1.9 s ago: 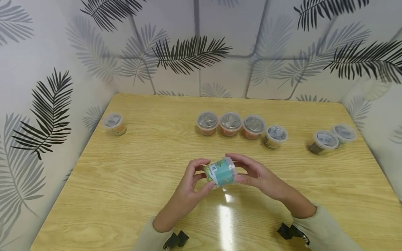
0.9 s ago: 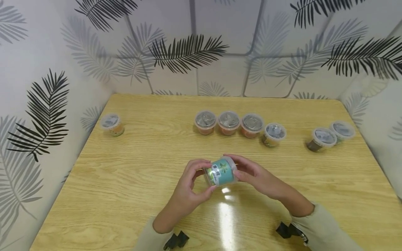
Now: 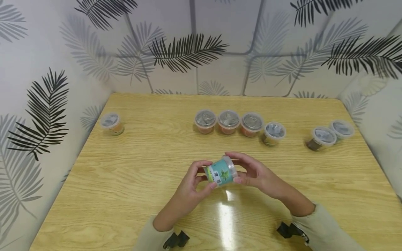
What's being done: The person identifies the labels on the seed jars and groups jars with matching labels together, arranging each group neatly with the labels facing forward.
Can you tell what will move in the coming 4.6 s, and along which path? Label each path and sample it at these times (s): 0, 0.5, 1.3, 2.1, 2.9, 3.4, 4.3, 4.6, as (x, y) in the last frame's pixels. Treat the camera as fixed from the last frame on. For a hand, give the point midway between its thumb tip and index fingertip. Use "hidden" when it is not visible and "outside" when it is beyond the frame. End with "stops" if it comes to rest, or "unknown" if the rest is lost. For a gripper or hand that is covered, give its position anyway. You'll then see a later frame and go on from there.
teal-label seed jar: (221, 172) (219, 171) (237, 160) (317, 127) (376, 125) (367, 133) (355, 134) (358, 133)
orange-label seed jar: (274, 134) (274, 134) (274, 134) (274, 134) (274, 134) (274, 133) (271, 138) (268, 140)
left hand: (214, 170) (213, 171) (211, 168) (218, 148) (263, 147) (272, 139) (266, 143) (262, 146)
right hand: (230, 162) (229, 159) (245, 150) (316, 121) (364, 117) (355, 124) (343, 129) (347, 130)

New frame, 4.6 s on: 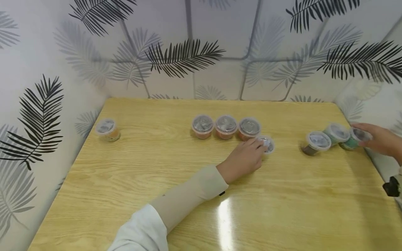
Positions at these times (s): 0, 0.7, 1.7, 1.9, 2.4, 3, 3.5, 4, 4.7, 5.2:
orange-label seed jar: (265, 146) (262, 148) (253, 154) (248, 159) (239, 172) (235, 183) (233, 178) (230, 178) (233, 183) (235, 185)
left hand: (260, 150) (257, 153) (250, 158) (246, 163) (235, 175) (230, 178) (227, 172) (224, 174) (227, 180) (230, 182)
right hand: (344, 133) (335, 129) (326, 120) (291, 134) (239, 166) (233, 177) (234, 169) (233, 165) (238, 172) (238, 172)

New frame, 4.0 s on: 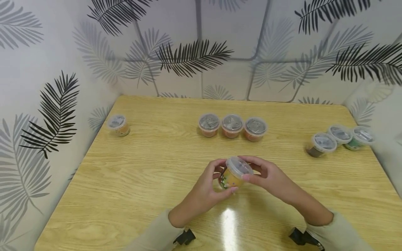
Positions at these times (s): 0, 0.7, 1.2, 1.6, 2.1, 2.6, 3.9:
orange-label seed jar: (236, 174) (238, 179) (240, 181) (238, 170) (236, 168) (234, 168) (228, 172)
left hand: (230, 171) (232, 177) (235, 178) (228, 172) (225, 169) (223, 166) (227, 168)
right hand: (238, 162) (243, 169) (244, 169) (245, 157) (243, 158) (238, 160) (232, 167)

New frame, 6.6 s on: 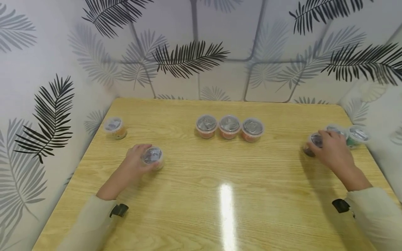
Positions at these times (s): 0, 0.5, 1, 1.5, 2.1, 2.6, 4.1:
orange-label seed jar: (153, 159) (144, 141) (137, 128) stops
orange-label seed jar: (314, 144) (311, 149) (311, 150) (311, 149) (311, 149) (297, 145) (228, 180)
left hand: (160, 152) (149, 135) (144, 124) (142, 123) (143, 123) (158, 121) (218, 182)
right hand: (305, 136) (301, 141) (300, 141) (300, 142) (301, 142) (289, 138) (238, 171)

